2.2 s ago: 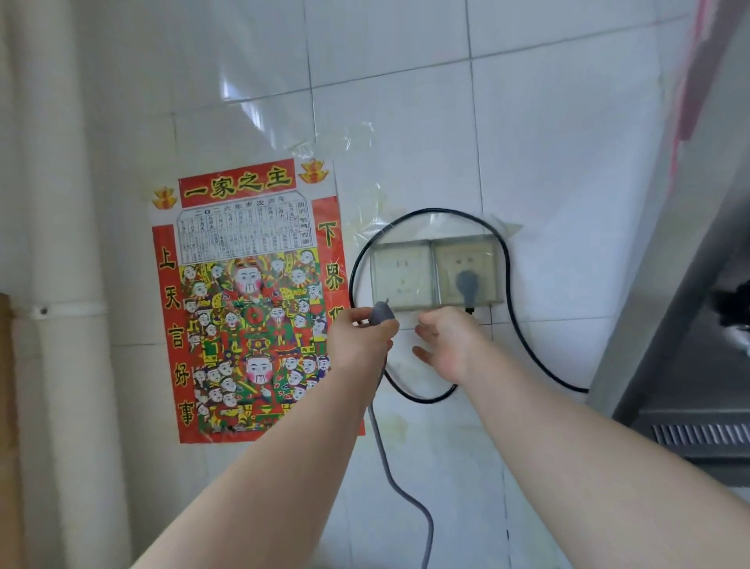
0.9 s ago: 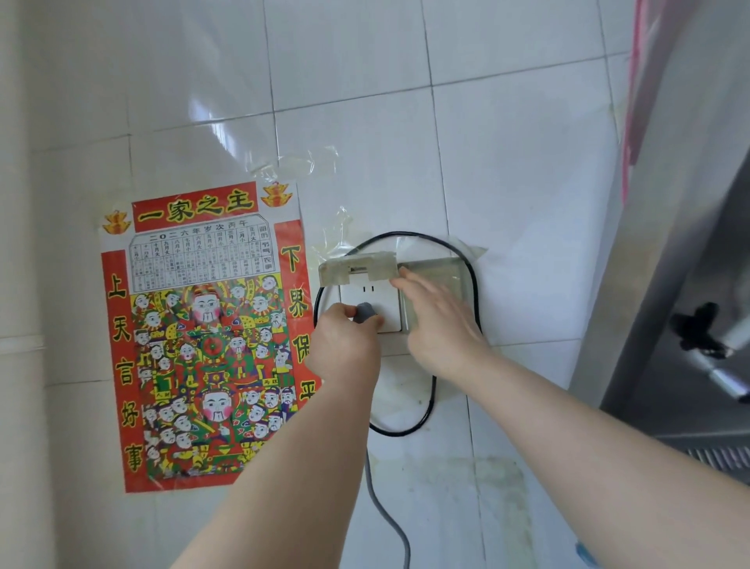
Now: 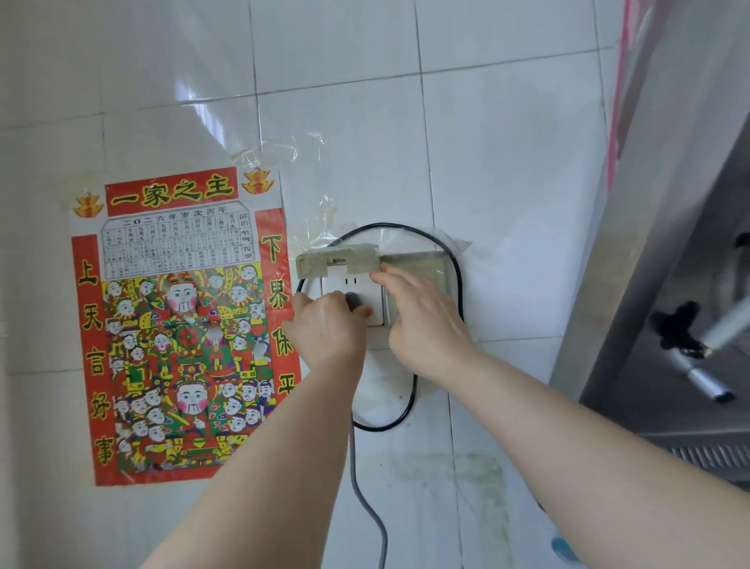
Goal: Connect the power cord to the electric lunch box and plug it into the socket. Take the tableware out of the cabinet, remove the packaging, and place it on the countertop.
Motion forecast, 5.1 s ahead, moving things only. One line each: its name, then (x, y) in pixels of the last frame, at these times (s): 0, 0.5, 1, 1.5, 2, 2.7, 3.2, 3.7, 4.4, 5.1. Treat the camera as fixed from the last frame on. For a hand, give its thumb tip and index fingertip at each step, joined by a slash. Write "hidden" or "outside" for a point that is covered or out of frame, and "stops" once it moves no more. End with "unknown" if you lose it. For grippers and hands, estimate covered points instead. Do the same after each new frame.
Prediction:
translucent hinged socket cover: (337, 260) (350, 293) (350, 293) hidden hidden hidden hidden hidden hidden hidden
left hand: (363, 300)/(352, 311) (335, 375)/(329, 393) (344, 561)/outside outside outside outside outside outside unknown
right hand: (407, 316)/(371, 265) (427, 409)/(399, 359) outside outside outside outside outside outside unknown

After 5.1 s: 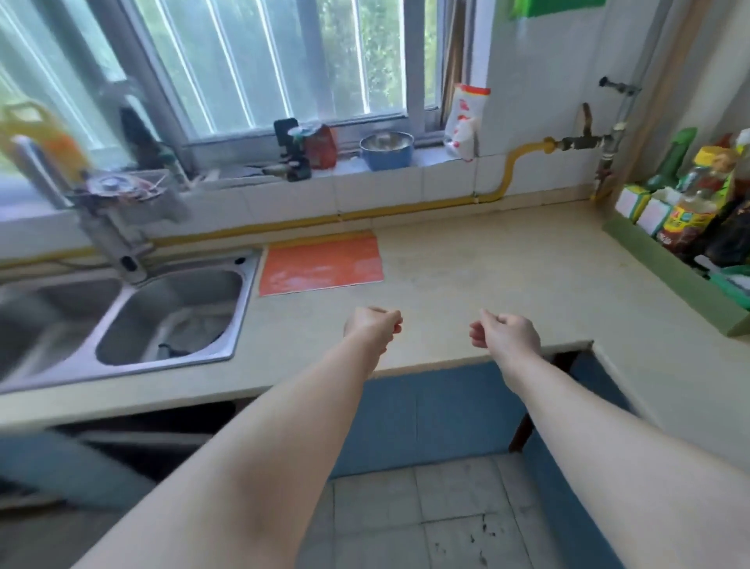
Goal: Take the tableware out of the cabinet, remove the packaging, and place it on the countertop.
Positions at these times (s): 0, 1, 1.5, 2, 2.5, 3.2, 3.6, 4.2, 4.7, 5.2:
left hand: (393, 315)/(401, 323) outside outside outside outside outside outside outside outside outside
right hand: (484, 309)/(471, 329) outside outside outside outside outside outside outside outside outside

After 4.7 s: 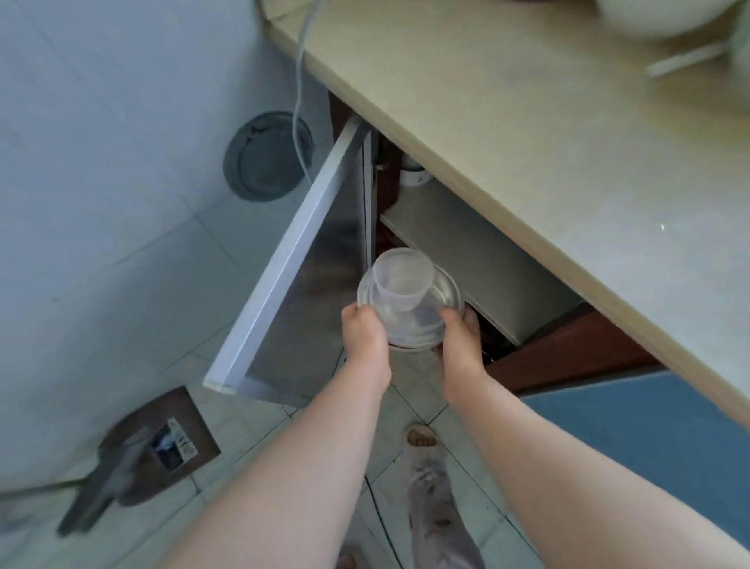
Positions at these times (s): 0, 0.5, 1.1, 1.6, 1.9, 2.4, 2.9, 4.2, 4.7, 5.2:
clear plastic measuring cup: (403, 278) (471, 281) hidden hidden hidden hidden hidden hidden hidden hidden
plain translucent plastic lid: (410, 304) (468, 336) hidden hidden hidden hidden hidden hidden hidden hidden
deep stainless steel bowl: (411, 340) (456, 458) hidden hidden hidden hidden hidden hidden hidden hidden
left hand: (372, 316)/(375, 303) (381, 336)/(389, 306) unknown
right hand: (437, 310)/(447, 296) (522, 359)/(527, 338) unknown

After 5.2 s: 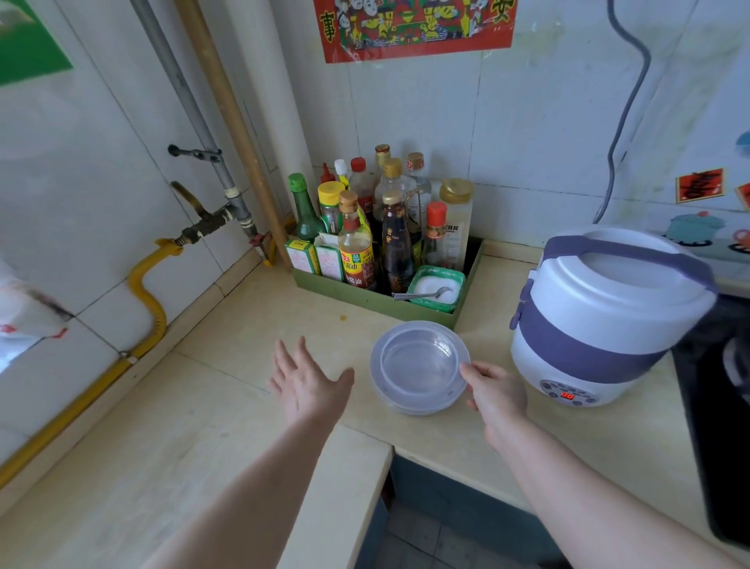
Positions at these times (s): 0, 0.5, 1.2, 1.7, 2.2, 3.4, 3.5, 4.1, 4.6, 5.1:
clear plastic measuring cup: (313, 372) (306, 388) stops
plain translucent plastic lid: (420, 363) (426, 338) (327, 316) (339, 324) (340, 364) (240, 438) (245, 438) (253, 450) stops
shallow stainless steel bowl: (420, 368) (420, 368) (419, 364) (428, 348) (353, 338) (242, 400) stops
clear lid with red seal: hidden hidden (410, 385) (410, 385) (410, 385) (410, 385) (410, 385) (417, 369) (441, 396) (439, 397)
deep stainless steel bowl: hidden hidden hidden (411, 391) (411, 391) (411, 391) (411, 391) (418, 377) (441, 402) (438, 402)
small metal spoon: (423, 294) (423, 294) (423, 294) (423, 294) (423, 294) (423, 294) (423, 294) (423, 294) (417, 337) (418, 341)
left hand: (347, 367)/(296, 335) (430, 388)/(420, 336) (284, 320)/(297, 327) (298, 327)/(312, 329) (299, 348)/(313, 342) (231, 419)/(226, 434) (229, 417)/(221, 435) (388, 366)/(371, 350) (393, 342)/(386, 341) (377, 342)/(378, 335)
right hand: (462, 363)/(463, 361) (453, 342)/(456, 338) (446, 370)/(470, 367) (469, 356)/(463, 359) (390, 329)/(392, 331) (347, 405)/(328, 402) (364, 389)/(347, 385) (449, 367)/(447, 358) (468, 373)/(472, 364) (464, 370)/(467, 365)

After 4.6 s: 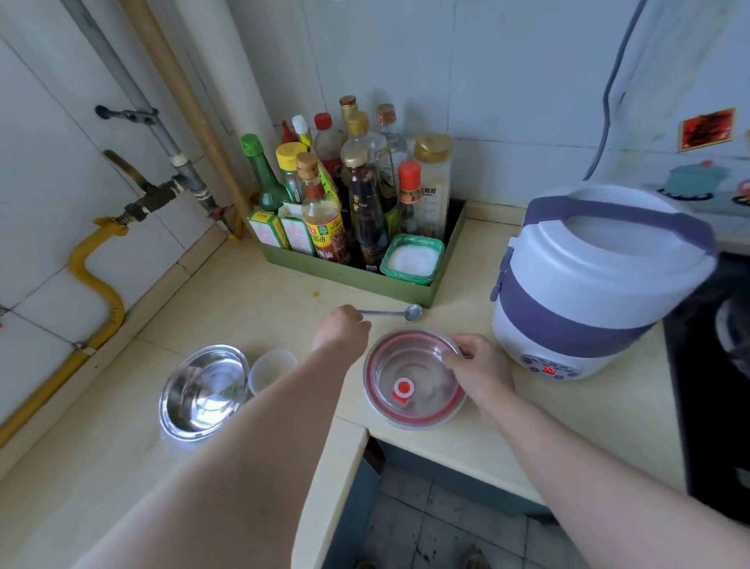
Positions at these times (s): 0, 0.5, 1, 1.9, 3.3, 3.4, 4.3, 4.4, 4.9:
clear lid with red seal: (415, 377) (413, 377) (413, 377) (413, 377) (363, 352) (362, 350) (368, 335) (366, 334) (374, 332)
deep stainless steel bowl: (415, 382) (413, 382) (413, 382) (413, 382) (366, 364) (365, 361) (378, 351) stops
small metal spoon: (391, 313) (396, 317) (393, 321) (392, 265) stops
left hand: (364, 320)/(358, 319) (351, 320)/(353, 311) (346, 329)/(349, 326) (353, 269)/(338, 263) (332, 359)/(316, 342) (338, 370)/(319, 342) (354, 336)/(354, 350) (352, 336)/(352, 359) (363, 332)/(364, 356)
right hand: (444, 350)/(449, 340) (440, 347)/(445, 341) (437, 350)/(447, 343) (449, 366)/(458, 387) (387, 349)/(385, 338) (392, 344)/(394, 333) (357, 359)/(382, 323) (359, 363)/(377, 326) (377, 363)/(392, 318)

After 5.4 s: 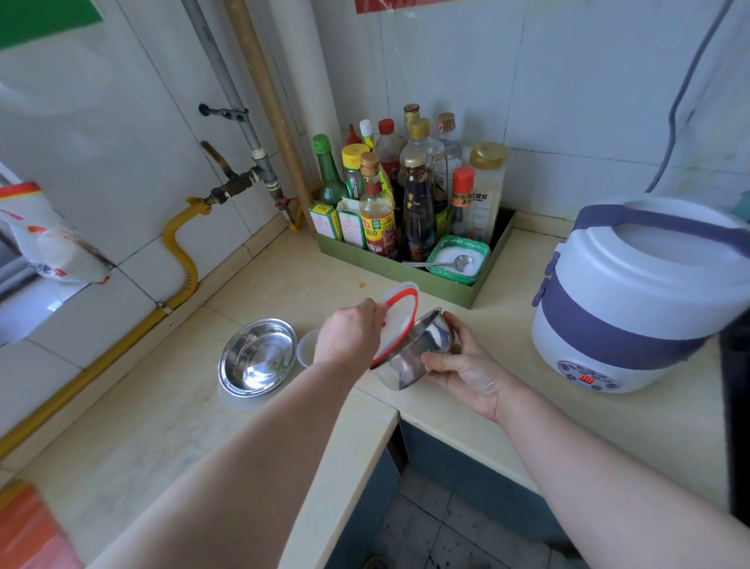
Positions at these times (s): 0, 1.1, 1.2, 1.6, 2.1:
clear lid with red seal: (391, 324) (242, 333) (228, 345) (245, 350) (253, 357)
deep stainless steel bowl: (416, 351) (397, 354) (390, 361) (401, 357) (390, 360)
left hand: (379, 300)/(371, 313) (203, 342)/(217, 349) (193, 359)/(204, 366) (217, 370)/(219, 378) (229, 366)/(211, 390)
right hand: (417, 359)/(432, 315) (421, 360)/(420, 340) (412, 362)/(412, 346) (431, 355)/(442, 349) (428, 355)/(423, 359)

